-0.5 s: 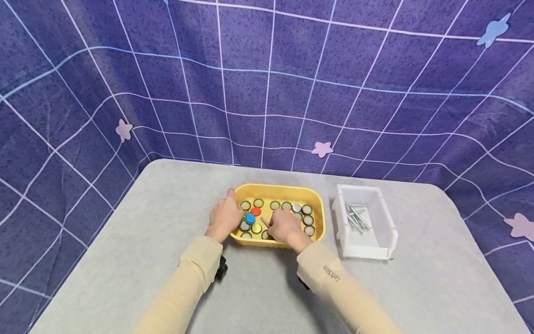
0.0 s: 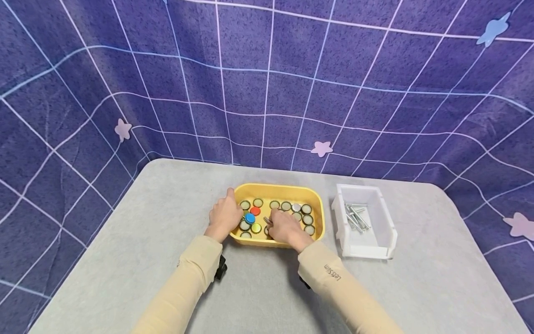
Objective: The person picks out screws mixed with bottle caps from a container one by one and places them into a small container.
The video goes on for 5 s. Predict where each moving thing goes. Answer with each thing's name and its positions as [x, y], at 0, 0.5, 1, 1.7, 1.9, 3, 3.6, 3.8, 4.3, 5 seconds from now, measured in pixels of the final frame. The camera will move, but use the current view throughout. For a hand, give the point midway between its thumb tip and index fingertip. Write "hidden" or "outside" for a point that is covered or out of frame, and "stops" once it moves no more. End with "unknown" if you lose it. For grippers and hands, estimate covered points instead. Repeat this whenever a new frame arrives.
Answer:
long silver screw: [268, 222] [270, 221] [270, 219] [280, 206] [286, 202] [322, 186] [349, 185] [350, 188] [355, 206] hidden
right hand: [265, 226] [265, 227] [269, 224] [275, 213] [281, 209] [319, 192] [345, 190] [348, 194] [353, 200] [350, 197]

